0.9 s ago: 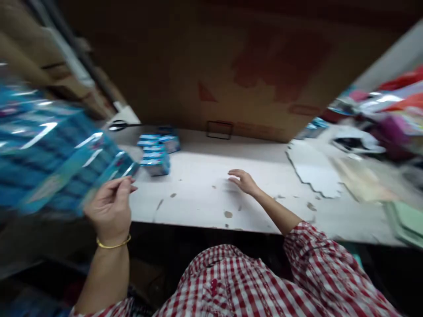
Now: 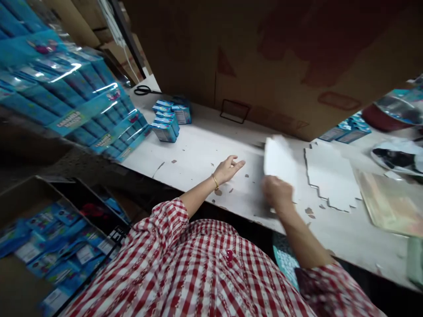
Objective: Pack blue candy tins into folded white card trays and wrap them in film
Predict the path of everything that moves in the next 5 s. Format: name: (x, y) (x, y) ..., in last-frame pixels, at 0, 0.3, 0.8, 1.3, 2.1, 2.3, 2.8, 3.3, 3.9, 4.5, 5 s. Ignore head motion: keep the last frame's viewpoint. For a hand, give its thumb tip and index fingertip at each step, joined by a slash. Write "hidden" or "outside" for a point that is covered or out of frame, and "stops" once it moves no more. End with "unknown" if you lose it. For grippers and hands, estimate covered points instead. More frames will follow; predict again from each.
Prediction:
white and blue card tray: (280, 167) (222, 176) (213, 187) (217, 187) (220, 184) (220, 182) (220, 179) (218, 178) (206, 177) (205, 195) (208, 205)
left hand: (243, 161)/(239, 159) (216, 187)/(216, 176) (196, 203)/(202, 202) (200, 195)/(202, 199) (218, 199)/(215, 199) (218, 198)/(215, 200) (214, 192)/(216, 191) (216, 201)/(217, 200) (216, 174)/(214, 173) (196, 173)/(197, 162) (207, 174)/(208, 176)
right hand: (268, 182)/(269, 185) (220, 201)/(226, 185) (228, 215)/(225, 204) (233, 205)/(229, 205) (218, 222)/(215, 209) (224, 209)/(219, 204) (229, 202)/(230, 190) (228, 201)/(226, 189) (233, 174)/(234, 164) (226, 179)/(234, 167) (222, 176)/(217, 178)

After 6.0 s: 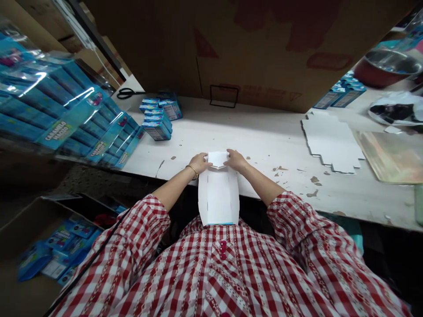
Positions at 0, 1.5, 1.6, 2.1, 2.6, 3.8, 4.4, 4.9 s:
white and blue card tray: (219, 192) (224, 162) (225, 164) (225, 164) (223, 171) (219, 163) (212, 162) (212, 162)
bunch of three blue candy tins: (157, 127) (157, 127) (157, 127) (157, 127) (157, 127) (157, 127) (157, 127) (188, 132)
left hand: (212, 165)/(208, 156) (222, 181)/(222, 168) (220, 179)/(222, 167) (220, 179)/(216, 178) (213, 154)/(212, 157) (211, 164)/(210, 153) (134, 118)/(141, 117) (166, 131)/(170, 121)
right hand: (224, 163)/(225, 152) (246, 159)/(248, 157) (242, 158)/(245, 153) (230, 179)/(231, 177) (239, 156)/(236, 158) (225, 162)/(232, 152) (167, 113)/(172, 111) (201, 120)/(193, 117)

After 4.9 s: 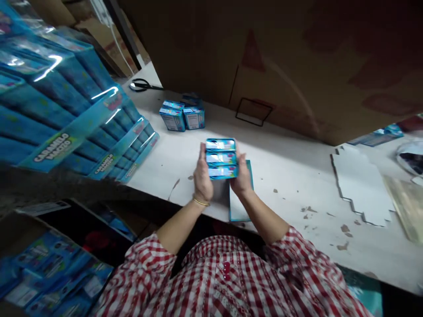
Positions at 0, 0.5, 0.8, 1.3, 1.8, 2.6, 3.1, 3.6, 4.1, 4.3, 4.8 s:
bunch of three blue candy tins: (221, 158) (250, 171) stops
bunch of three blue candy tins: (194, 114) (194, 114) (194, 114) (193, 114) (188, 162) (257, 221) (254, 203) (257, 200) (254, 209) (254, 200) (249, 199)
left hand: (200, 160)/(203, 143) (241, 170)/(236, 158) (217, 167)/(212, 156) (192, 179)/(183, 164) (176, 185)/(164, 163) (249, 267)/(240, 211) (245, 228)/(241, 192) (248, 212)/(244, 186) (239, 205)/(227, 181) (240, 210)/(238, 190) (233, 204)/(242, 197)
right hand: (241, 150)/(227, 139) (271, 165)/(256, 155) (250, 157)/(257, 135) (193, 121)/(183, 91) (189, 177)/(175, 148) (290, 223)/(276, 191) (273, 206)/(268, 181) (284, 216)/(267, 186) (269, 243)/(266, 223) (278, 234)/(280, 217) (264, 234)/(266, 222)

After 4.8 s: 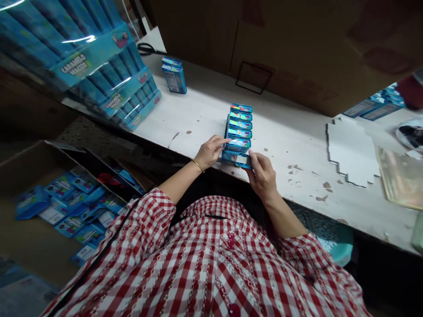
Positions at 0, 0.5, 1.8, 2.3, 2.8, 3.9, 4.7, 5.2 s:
white and blue card tray: (231, 146) (231, 146) (231, 146) (248, 159) (244, 162) stops
bunch of three blue candy tins: (238, 146) (237, 147) (235, 142) (247, 158) (248, 161) stops
clear plastic film bag: hidden hidden hidden (416, 183) (417, 179) (249, 128) (243, 135) (247, 140)
right hand: (247, 168)/(247, 151) (240, 175)/(236, 164) (263, 135)/(264, 123) (396, 198)/(400, 197) outside/(407, 189) (248, 137)/(255, 145) (250, 134)/(254, 140) (252, 133)/(255, 141)

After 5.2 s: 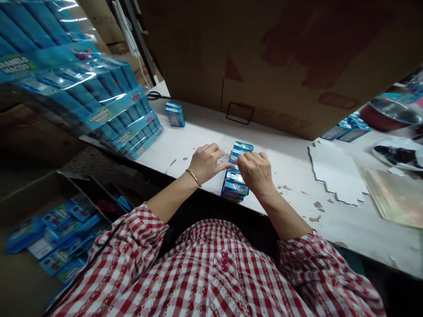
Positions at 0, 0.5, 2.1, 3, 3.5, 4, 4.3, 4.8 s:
clear plastic film bag: (233, 164) (238, 140) (239, 144) (243, 136) (242, 142) (239, 148) (240, 150) (233, 174)
left hand: (232, 162)/(225, 156) (221, 135)/(212, 130) (223, 162)/(223, 150) (230, 148)/(229, 151) (225, 159)/(223, 162) (224, 169)/(221, 171) (224, 163)/(220, 167) (214, 194)/(210, 198)
right hand: (235, 159)/(239, 164) (261, 144)/(259, 139) (253, 168)/(257, 160) (254, 157)/(252, 161) (253, 167)/(251, 169) (248, 173)/(247, 178) (248, 172)/(247, 175) (246, 200)/(245, 208)

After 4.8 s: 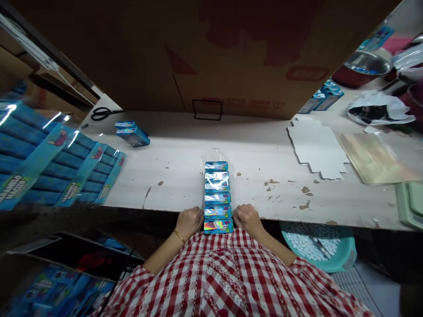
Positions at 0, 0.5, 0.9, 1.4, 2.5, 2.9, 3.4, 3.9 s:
white and blue card tray: (217, 202) (211, 194) (194, 187) (195, 189) (203, 188) (204, 186) (200, 193) (104, 174)
bunch of three blue candy tins: (217, 175) (214, 169) (203, 166) (205, 167) (215, 173) (215, 170) (211, 176) (122, 122)
bunch of three blue candy tins: (217, 211) (208, 200) (177, 190) (176, 193) (183, 189) (184, 188) (176, 196) (9, 205)
clear plastic film bag: (217, 183) (212, 187) (190, 178) (191, 181) (200, 180) (200, 179) (194, 185) (54, 169)
left hand: (202, 213)/(199, 217) (188, 212)/(187, 221) (163, 194)/(165, 190) (164, 194)/(164, 187) (167, 188)/(169, 185) (166, 188)/(170, 185) (163, 200)/(164, 203) outside

